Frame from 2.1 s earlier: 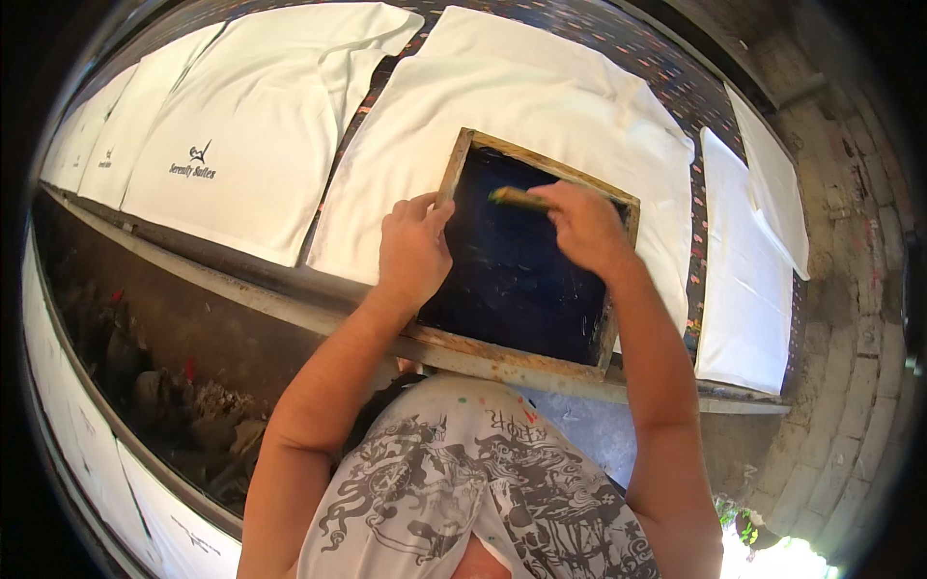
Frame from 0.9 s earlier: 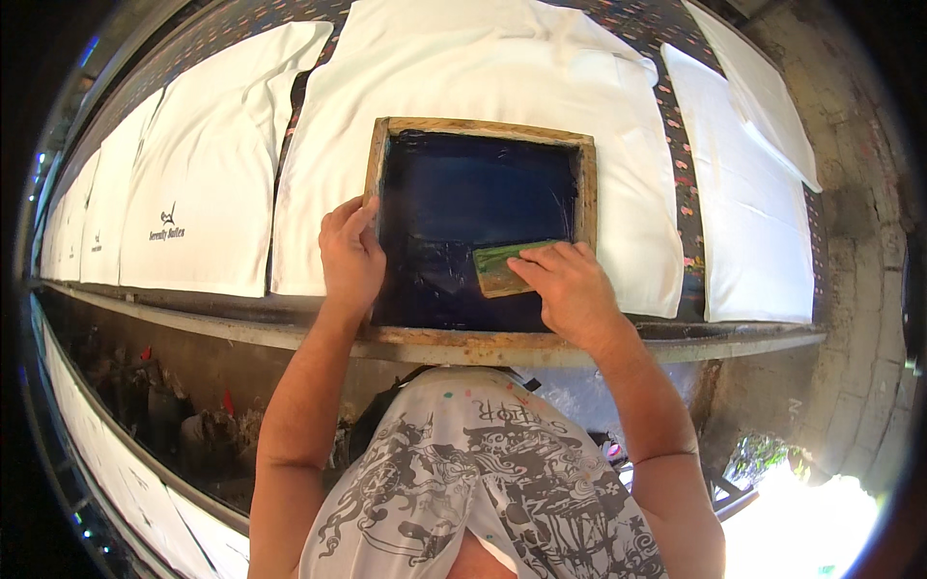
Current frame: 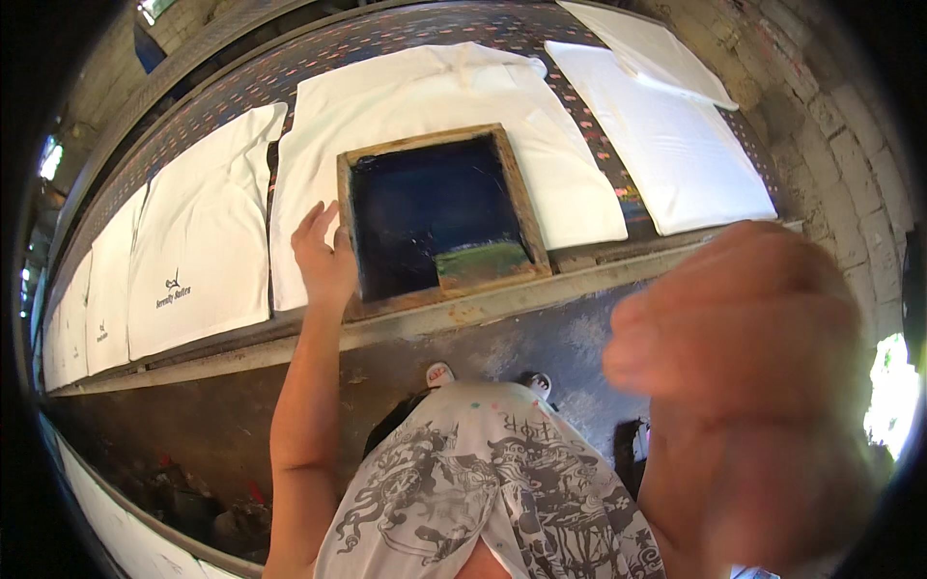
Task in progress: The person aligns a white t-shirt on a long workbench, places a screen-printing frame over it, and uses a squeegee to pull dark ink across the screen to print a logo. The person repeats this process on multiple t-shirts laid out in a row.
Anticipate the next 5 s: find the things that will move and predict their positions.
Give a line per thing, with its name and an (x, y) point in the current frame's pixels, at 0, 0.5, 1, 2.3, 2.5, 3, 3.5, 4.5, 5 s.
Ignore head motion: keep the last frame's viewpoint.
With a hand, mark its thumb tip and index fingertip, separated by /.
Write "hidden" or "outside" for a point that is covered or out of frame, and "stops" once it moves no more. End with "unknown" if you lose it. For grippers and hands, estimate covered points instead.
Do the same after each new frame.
white t-shirt: (674, 148) (674, 148) (674, 148) (670, 164) (667, 161) (669, 163) (665, 162) (655, 133) (634, 140)
left hand: (340, 232)/(336, 204) (558, 254)/(573, 229) (654, 261)/(676, 253) (693, 237)/(692, 232) (693, 237)/(693, 232) (695, 235)/(692, 231) (635, 233)/(612, 222) (686, 171)/(680, 169) (645, 204)/(636, 204)
right hand: (626, 464)/(641, 468) (829, 471)/(833, 470) (707, 375)/(711, 370) (721, 232)/(723, 226) (719, 231)/(720, 227) (721, 233)/(722, 230) (732, 229)/(729, 226) (730, 215)/(717, 209) (746, 214)/(751, 205)

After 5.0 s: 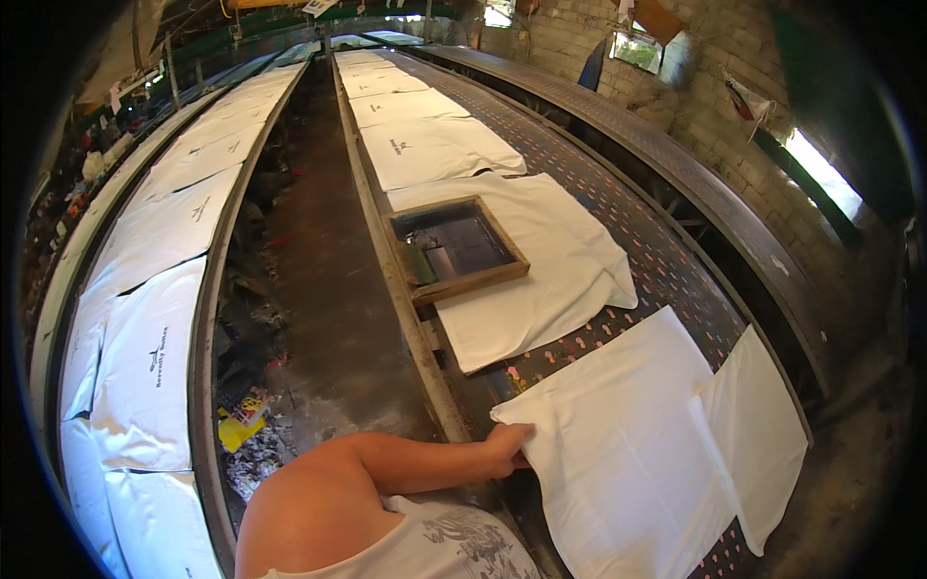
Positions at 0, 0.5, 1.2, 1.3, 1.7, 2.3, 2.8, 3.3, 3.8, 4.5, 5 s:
white t-shirt: (637, 449) (705, 421) (656, 447) (652, 448) (638, 456) (640, 459) (622, 469) (624, 473) (618, 472) stops
left hand: (535, 428)/(537, 429) (638, 286)/(641, 289) (582, 364)/(581, 358) (570, 372)/(569, 365) (532, 385)/(532, 378) (522, 362)/(523, 353) (504, 380)/(504, 368) (501, 361)/(504, 351) (488, 376)/(490, 366) (479, 383)/(488, 364) (477, 385)/(489, 363)
right hand: outside (805, 525)/(809, 516) (677, 574)/(679, 570) (669, 578)/(671, 574) outside outside outside outside outside outside outside

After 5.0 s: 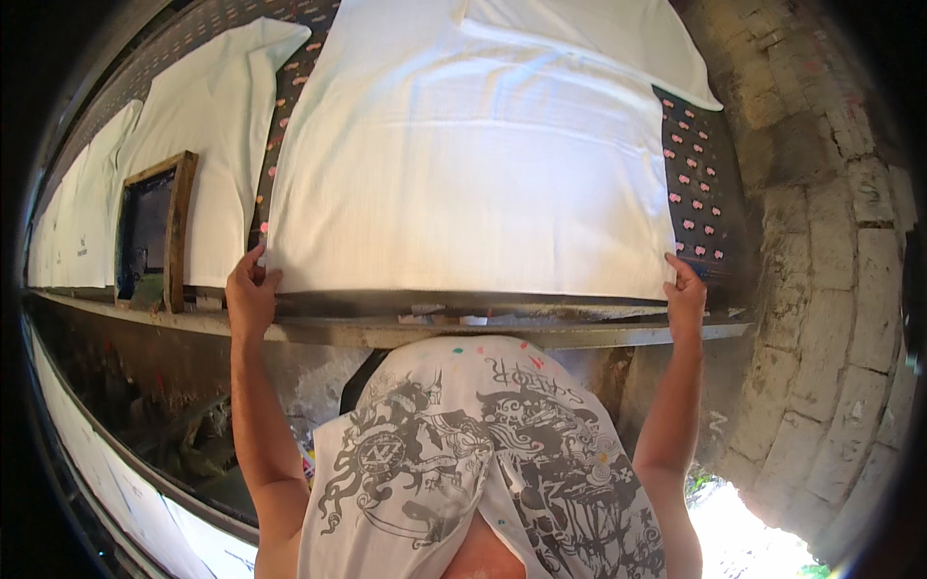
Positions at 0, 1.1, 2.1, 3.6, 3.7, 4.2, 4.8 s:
green wooden squeegee: (148, 289) (148, 289) (148, 289) (145, 289) (153, 282) (146, 272) (143, 205)
white t-shirt: (475, 162) (465, 126) stops
left hand: (276, 271)/(261, 246) (494, 221)/(478, 158) (457, 323)/(454, 260) (122, 257)/(120, 242) (127, 254)/(127, 236) (133, 261)/(136, 240) (135, 264)/(139, 245)
right hand: (666, 287)/(667, 256) (525, 204)/(539, 160) (480, 175)/(494, 126) (162, 310)/(152, 294) (168, 308)/(159, 289) (159, 276)/(151, 264) (152, 208)/(144, 199)

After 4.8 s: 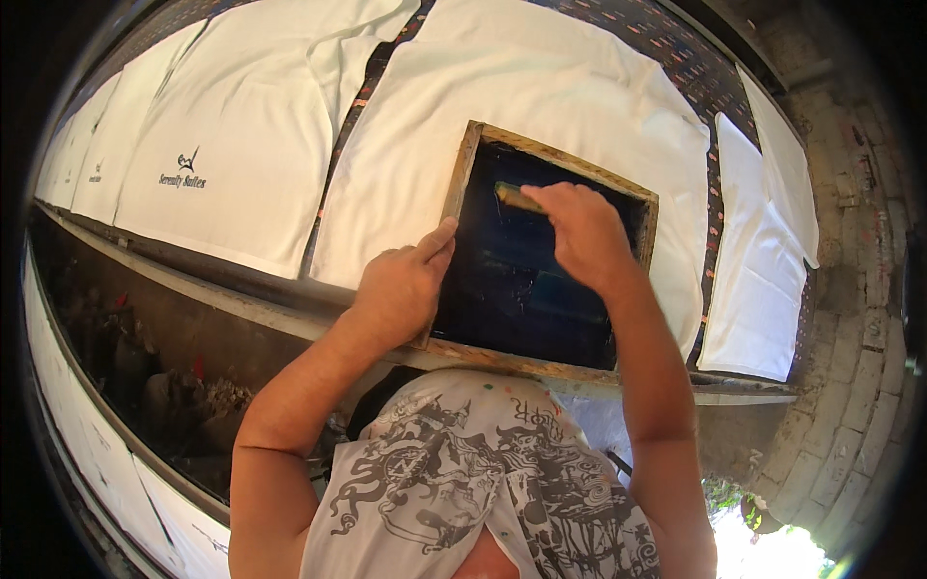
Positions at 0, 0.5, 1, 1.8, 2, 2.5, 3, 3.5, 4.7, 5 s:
green wooden squeegee: (532, 201) (536, 300) (572, 261) (528, 202) (522, 279) (538, 211) (517, 233) (575, 277) (529, 197) (518, 296)
left hand: (427, 276)/(444, 245) (417, 281)/(443, 240) (407, 281)/(436, 244) (420, 280)/(445, 242) (425, 286)/(446, 244) (423, 277)/(446, 241) (425, 280)/(442, 247) (419, 279)/(439, 239) (436, 274)/(448, 240) (434, 275)/(449, 241)
right hand: (556, 219)/(529, 190) (563, 315)/(536, 287) (594, 284)/(568, 257) (554, 223)/(528, 195) (538, 305)/(512, 278) (575, 225)/(552, 201) (548, 241)/(522, 229) (599, 293)/(578, 278) (555, 215)/(530, 190) (540, 321)/(511, 293)

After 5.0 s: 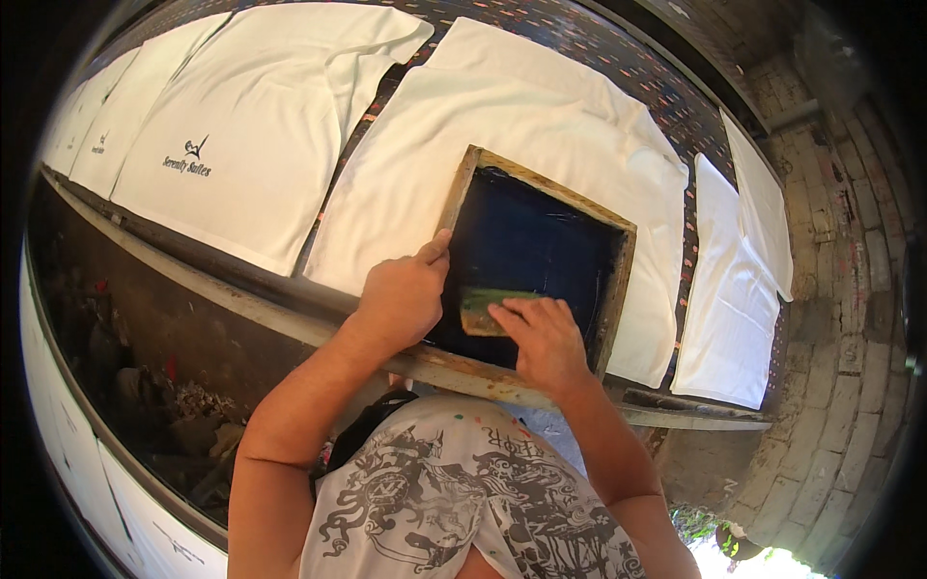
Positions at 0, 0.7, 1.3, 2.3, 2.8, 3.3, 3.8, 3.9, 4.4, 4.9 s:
wooden screen-printing frame: (526, 275) (526, 275) (526, 275) (523, 279) (492, 313) (432, 527) (514, 541) (536, 539) (682, 476) (777, 363)
green wooden squeegee: (501, 313) (495, 247) (543, 312) (532, 353) (505, 398) (470, 511) (534, 524) (547, 524) (649, 496) (761, 390)
left hand: (423, 287)/(439, 256) (411, 290)/(432, 258) (415, 288)/(431, 254) (415, 286)/(429, 251) (306, 414)/(298, 388) outside outside outside (543, 560)/(536, 556) (720, 385)/(728, 370)
right hand: (521, 337)/(496, 308) (529, 243)/(507, 239) (567, 330)/(548, 310) (588, 363)/(604, 335) (566, 404)/(568, 361) (539, 498)/(504, 489) (602, 517)/(586, 512) (613, 517)/(601, 508) (709, 487)/(717, 466) (780, 399)/(785, 370)

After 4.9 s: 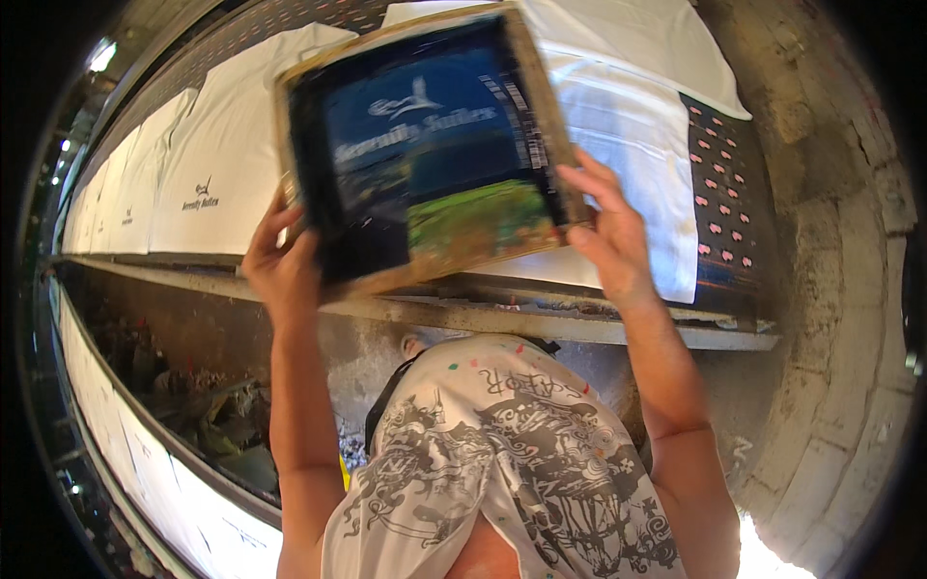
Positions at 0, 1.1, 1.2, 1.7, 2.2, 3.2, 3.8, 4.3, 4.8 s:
wooden screen-printing frame: (424, 152) (503, 211) stops
green wooden squeegee: (481, 224) (534, 290) (532, 284) (531, 285) (534, 284) (533, 282) (538, 284) (542, 290) (491, 206)
left hand: (306, 233)/(297, 209) (409, 250)/(415, 239) (405, 246)/(412, 232) (404, 247)/(410, 235) (410, 245)/(415, 235) (398, 230)/(404, 180) (398, 240)/(417, 171) (395, 244)/(413, 179) (398, 248)/(414, 186)
right hand: (569, 235)/(562, 166) (606, 303)/(611, 270) (600, 297)/(607, 263) (596, 294)/(605, 262) (603, 295)/(609, 261) (550, 307)/(538, 282) (569, 293)/(541, 268) (551, 307)/(534, 287) (498, 224)/(476, 200)

